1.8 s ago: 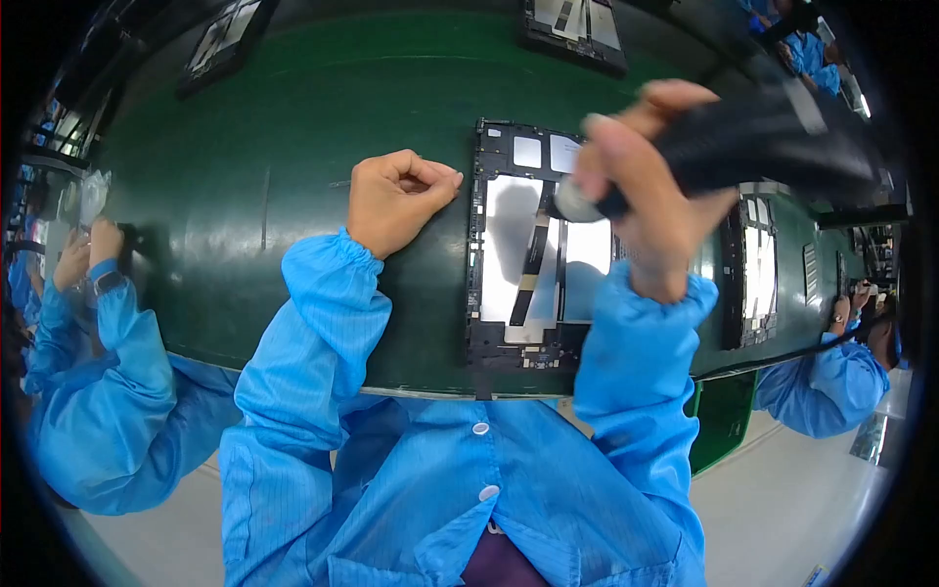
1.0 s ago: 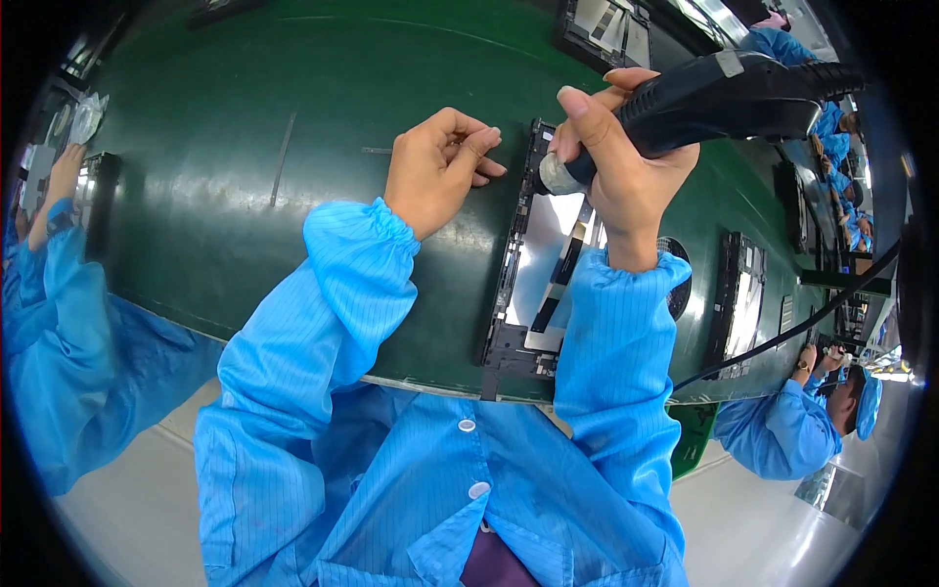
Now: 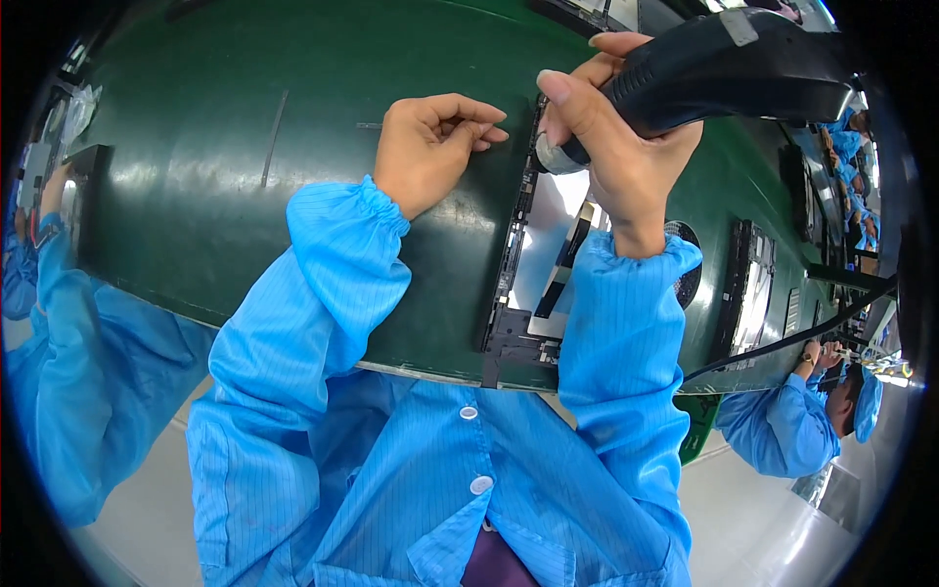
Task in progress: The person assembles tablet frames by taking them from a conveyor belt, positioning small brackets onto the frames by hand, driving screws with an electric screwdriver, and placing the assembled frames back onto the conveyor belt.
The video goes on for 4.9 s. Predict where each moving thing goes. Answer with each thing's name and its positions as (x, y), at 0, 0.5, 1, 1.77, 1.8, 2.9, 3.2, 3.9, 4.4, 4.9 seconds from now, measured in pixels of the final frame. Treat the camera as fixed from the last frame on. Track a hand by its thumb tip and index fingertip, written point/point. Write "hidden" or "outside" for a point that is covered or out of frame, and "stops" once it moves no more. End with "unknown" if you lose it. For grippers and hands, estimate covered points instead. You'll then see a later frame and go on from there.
black electric screwdriver: (690, 76) (685, 84) (790, 236) (683, 170) (678, 163) (665, 130) (711, 159) (790, 293) (786, 264) (778, 253)
black and silver tablet frame: (562, 235) (562, 235) (557, 230) (597, 45) (601, 40) outside stops
black and silver tablet frame: hidden hidden hidden (778, 84) (778, 84) outside outside (585, 240) (578, 212) (566, 214)
left hand: (475, 120)/(497, 116) (472, 110)/(494, 105) (500, 370)/(541, 323) (598, 108)/(628, 84) (607, 96)/(632, 70) outside outside (512, 358)/(553, 314) (544, 334)/(580, 289) (539, 265)/(556, 258)
right hand: (549, 83)/(589, 44) (574, 74)/(615, 34) (812, 261)/(759, 157) (674, 241)/(668, 162) (669, 237)/(659, 147) (633, 184)/(668, 150) (684, 192)/(704, 189) (755, 251)/(764, 254) (746, 227)/(756, 229) (735, 218)/(747, 222)

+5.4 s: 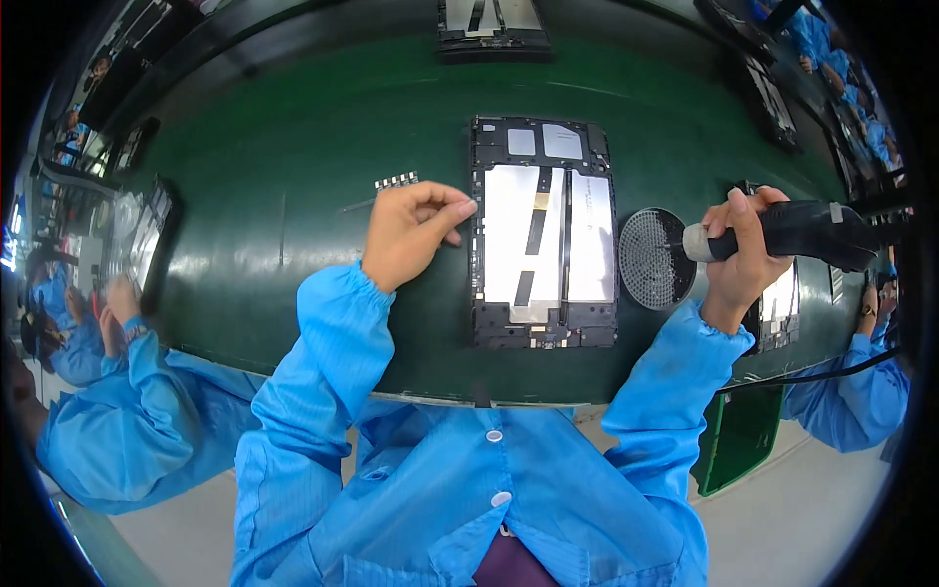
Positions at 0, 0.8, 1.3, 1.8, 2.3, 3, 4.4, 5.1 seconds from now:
black electric screwdriver: (785, 232) (568, 57) (548, 62) (556, 63) (539, 66) (725, 112) (740, 193) (539, 38)
strip of small metal brackets: (396, 181) (396, 181) (396, 181) (396, 181) (396, 181) (408, 196) (424, 193) hidden
left hand: (468, 204)/(467, 202) (487, 191)/(481, 180) (487, 189)/(476, 182) (489, 185)/(477, 180) (423, 155)/(424, 157) (397, 206)/(388, 196) (421, 208)/(419, 201) (413, 163)/(417, 158)
right hand: (735, 194)/(760, 181) (459, 101)/(486, 71) (448, 103)/(472, 76) (454, 104)/(478, 78) (433, 123)/(453, 90) (628, 105)/(655, 24) (663, 179)/(687, 170) (448, 76)/(472, 55)

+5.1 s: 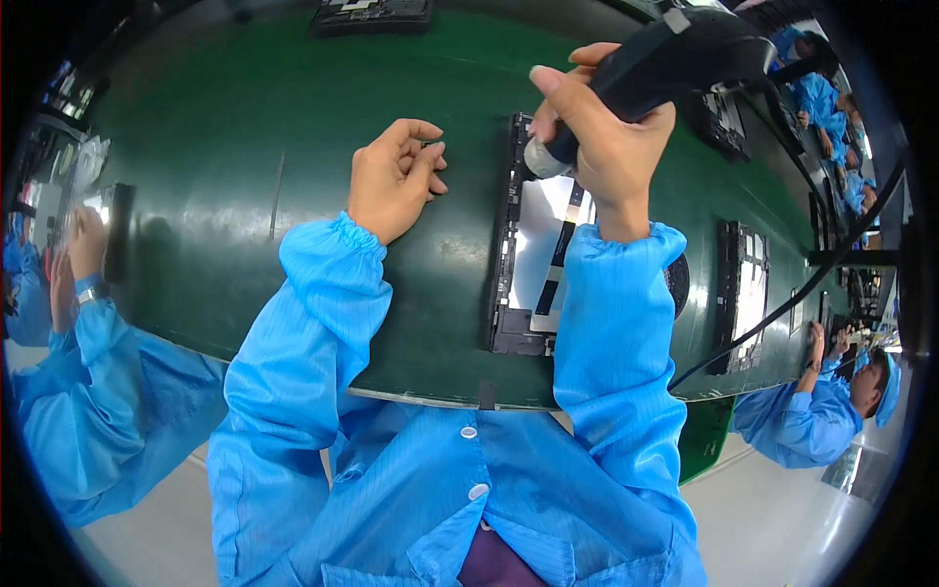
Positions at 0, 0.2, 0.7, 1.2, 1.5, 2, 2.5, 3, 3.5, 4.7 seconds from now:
black electric screwdriver: (646, 73) (642, 73) (631, 72) (709, 123) (765, 262) (710, 258) (614, 257) (618, 244) (764, 281) (765, 274)
black and silver tablet frame: (550, 238) (550, 238) (550, 238) (550, 238) (550, 238) (559, 68) outside stops
black and silver tablet frame: (722, 120) (722, 120) (722, 120) (722, 120) (722, 120) (722, 120) (722, 120) (767, 80) (658, 148) (541, 251)
left hand: (437, 147)/(440, 142) (435, 146)/(441, 138) (424, 152)/(441, 142) (418, 150)/(440, 139) (520, 306)/(535, 269) (518, 137)/(532, 112) (621, 105)/(635, 75) (656, 42)/(655, 30) (493, 159)/(552, 132) (490, 283)/(494, 269)
right hand: (543, 74)/(568, 61) (540, 73)/(564, 60) (517, 85)/(543, 77) (623, 95)/(650, 71) (728, 227)/(753, 197) (624, 271)/(642, 231) (588, 294)/(608, 256) (594, 277)/(606, 248) (695, 283)/(720, 248) (715, 248)/(728, 243)

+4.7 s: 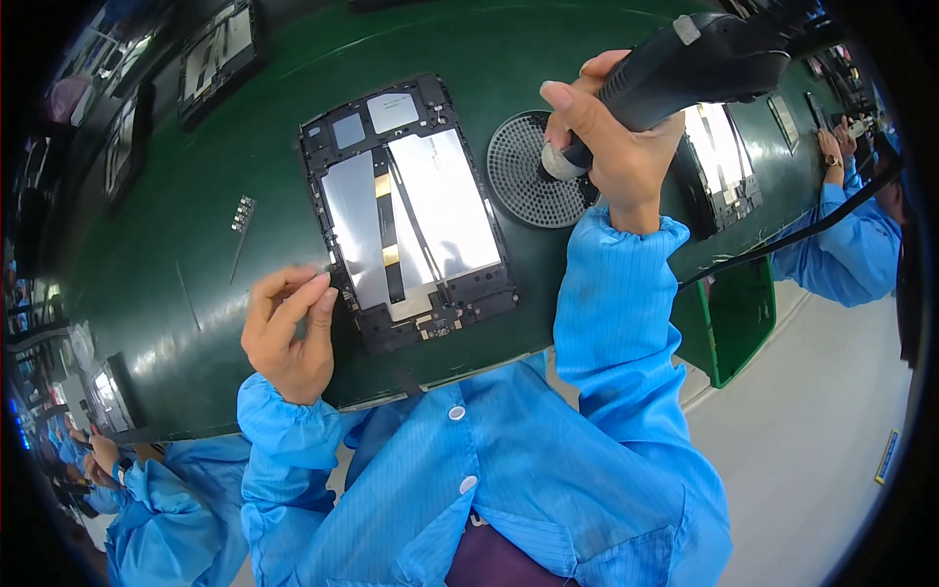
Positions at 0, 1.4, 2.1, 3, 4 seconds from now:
black electric screwdriver: (660, 81) (250, 70) (254, 81) (640, 60) (605, 59)
strip of small metal brackets: (244, 214) (244, 214) (244, 214) (278, 233) (273, 220)
left hand: (329, 290)/(318, 277) (330, 193)/(323, 197) (328, 193)/(326, 196) (270, 244)/(259, 239) (281, 240)/(276, 221)
right hand: (551, 92)/(578, 74) (209, 165)/(216, 112) (219, 173)/(224, 137) (535, 71)/(569, 15) (495, 88)/(526, 58)

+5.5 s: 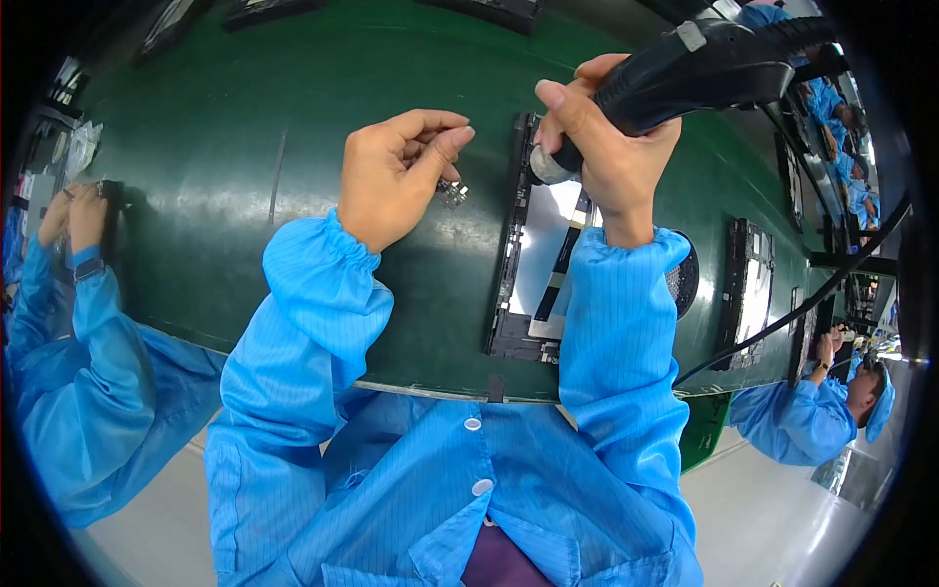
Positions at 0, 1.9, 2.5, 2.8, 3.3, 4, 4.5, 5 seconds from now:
black electric screwdriver: (660, 85) (656, 249) (675, 252) (790, 284) (787, 280) (776, 262) (785, 291) (781, 300)
black and silver tablet frame: (487, 9) outside outside (596, 186) (556, 229) (565, 244) stops
left hand: (464, 136)/(460, 134) (364, 8)/outside outside (499, 211)/(546, 177) (511, 216)/(532, 161) (546, 229)/(559, 204) (510, 208)/(511, 189) (519, 188)/(514, 184)
right hand: (546, 89)/(572, 74) (613, 283)/(635, 236) (599, 266)/(638, 222) (736, 247)/(762, 224) (749, 248)/(762, 245) (732, 231)/(744, 230) (748, 251)/(770, 246) (746, 258)/(775, 249)

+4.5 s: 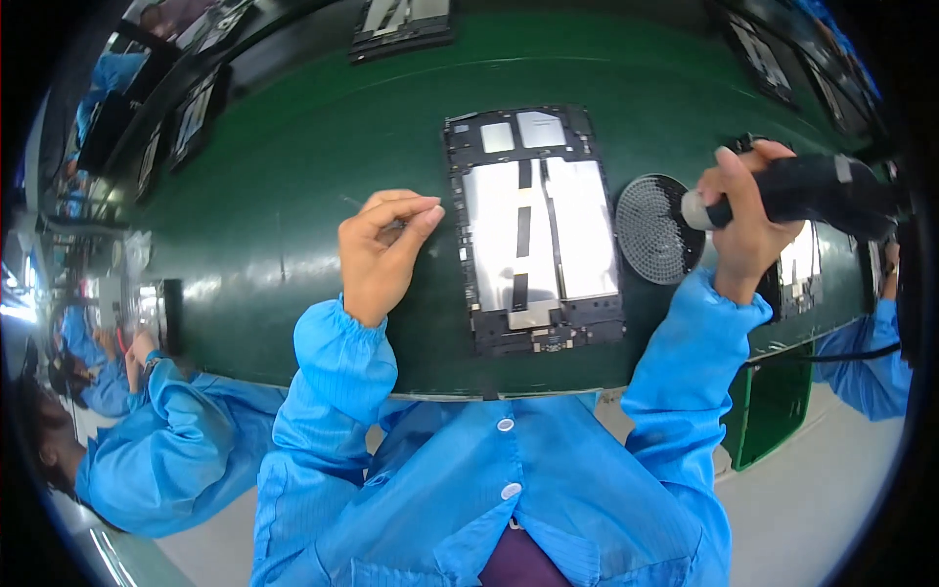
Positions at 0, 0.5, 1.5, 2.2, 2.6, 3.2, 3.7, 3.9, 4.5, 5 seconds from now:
black electric screwdriver: (792, 191) (772, 201) (451, 73) (460, 81) (788, 172) (744, 133) (711, 113) (487, 31) (452, 33) (439, 69)
left hand: (436, 216)/(433, 198) (449, 193)/(448, 191) (451, 195)/(441, 193) (447, 194)/(440, 192) (448, 201)/(430, 201) (443, 198)/(427, 201) (435, 196)/(438, 194) (438, 198)/(441, 199) (444, 195)/(447, 197) (445, 201)/(446, 196)
right hand: (719, 156)/(751, 138) (693, 163)/(736, 133) (364, 140)/(382, 106) (368, 152)/(384, 113) (719, 136)/(749, 111) (666, 114)/(687, 108) (592, 86)/(630, 47) (385, 97)/(413, 54) (373, 103)/(395, 68) (369, 133)/(380, 77)

